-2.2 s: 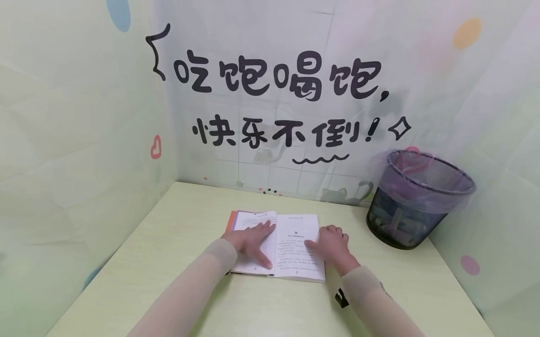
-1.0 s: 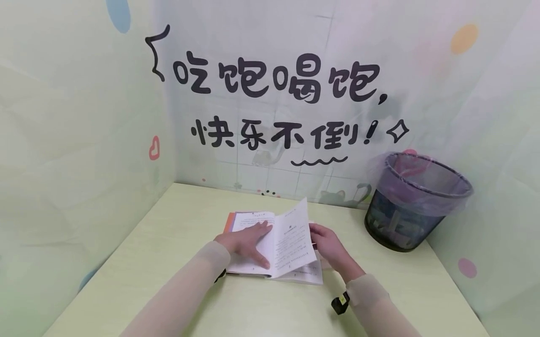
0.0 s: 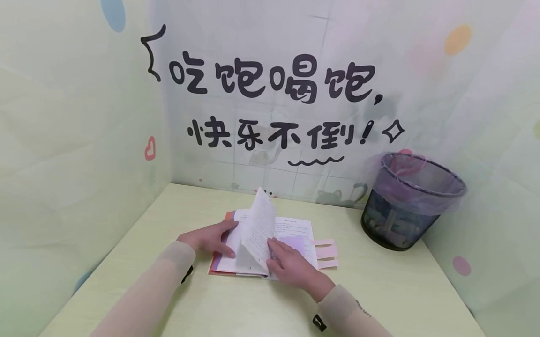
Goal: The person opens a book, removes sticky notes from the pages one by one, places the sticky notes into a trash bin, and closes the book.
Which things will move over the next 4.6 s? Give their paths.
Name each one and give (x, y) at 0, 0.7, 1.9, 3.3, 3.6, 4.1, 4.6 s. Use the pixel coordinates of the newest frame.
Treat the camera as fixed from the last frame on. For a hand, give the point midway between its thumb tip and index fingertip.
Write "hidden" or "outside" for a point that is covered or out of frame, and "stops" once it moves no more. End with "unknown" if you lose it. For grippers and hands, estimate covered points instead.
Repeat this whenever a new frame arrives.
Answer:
purple square sticky note: (292, 244) (292, 244) (292, 244) (290, 247) (305, 234) (366, 179) (417, 165)
left hand: (231, 238) (231, 215) (265, 245) unknown
right hand: (260, 249) (255, 255) (263, 250) (292, 251) (308, 237) (369, 189) (421, 173)

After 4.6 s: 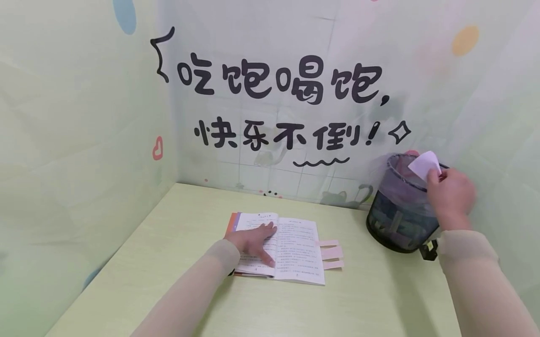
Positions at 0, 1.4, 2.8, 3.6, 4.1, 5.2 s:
narrow pink sticky tab: (329, 243) (329, 243) (324, 244) (336, 222) (378, 178) hidden
right hand: (427, 174) (327, 225) (317, 244) (331, 222) (372, 179) (363, 188)

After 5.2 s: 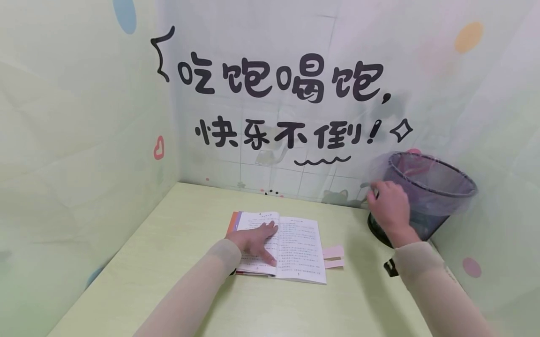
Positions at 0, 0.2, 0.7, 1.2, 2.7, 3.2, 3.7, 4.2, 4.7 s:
right hand: (364, 187) (342, 202) (311, 243) (306, 245) (304, 223) (301, 214) (290, 232) unknown

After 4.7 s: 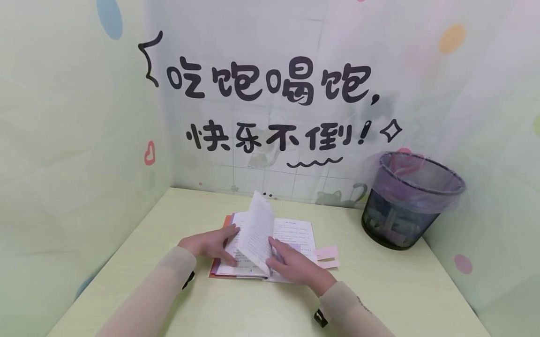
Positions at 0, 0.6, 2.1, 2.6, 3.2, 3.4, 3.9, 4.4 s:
purple square sticky note: (292, 247) (292, 247) (292, 247) (283, 254) stops
left hand: (233, 245) (231, 227) (266, 243) (266, 243) unknown
right hand: (260, 247) (253, 252) (282, 245) (282, 248) (279, 253) (278, 250) (279, 247) (284, 255)

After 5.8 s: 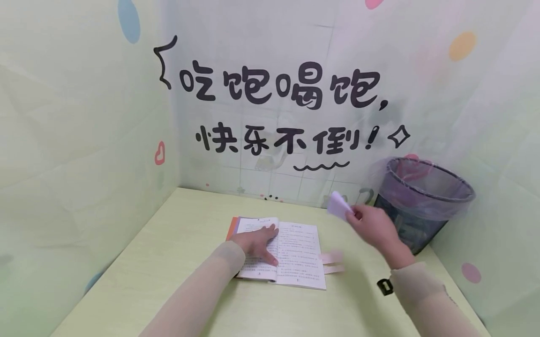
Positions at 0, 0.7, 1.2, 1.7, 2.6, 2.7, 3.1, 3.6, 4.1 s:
purple square sticky note: (340, 206) (420, 172) hidden hidden hidden hidden hidden hidden hidden
narrow pink sticky tab: (332, 256) (332, 256) (332, 256) (332, 256) (325, 256) (326, 256) (326, 256) (331, 251) (355, 214)
right hand: (341, 217) (423, 185) (428, 180) (369, 195) (323, 256) (324, 257) (326, 260) (332, 254) (353, 218)

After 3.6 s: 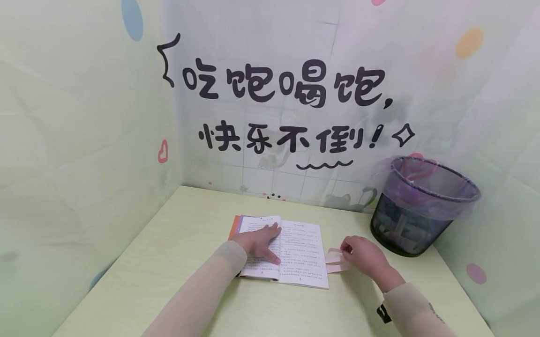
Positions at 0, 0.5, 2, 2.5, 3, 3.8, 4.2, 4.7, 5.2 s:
narrow pink sticky tab: (334, 251) (359, 213) hidden hidden hidden hidden hidden hidden hidden
right hand: (335, 253) (356, 217) (389, 189) (327, 227) (312, 253) (298, 229) (291, 237) (275, 243) (265, 247)

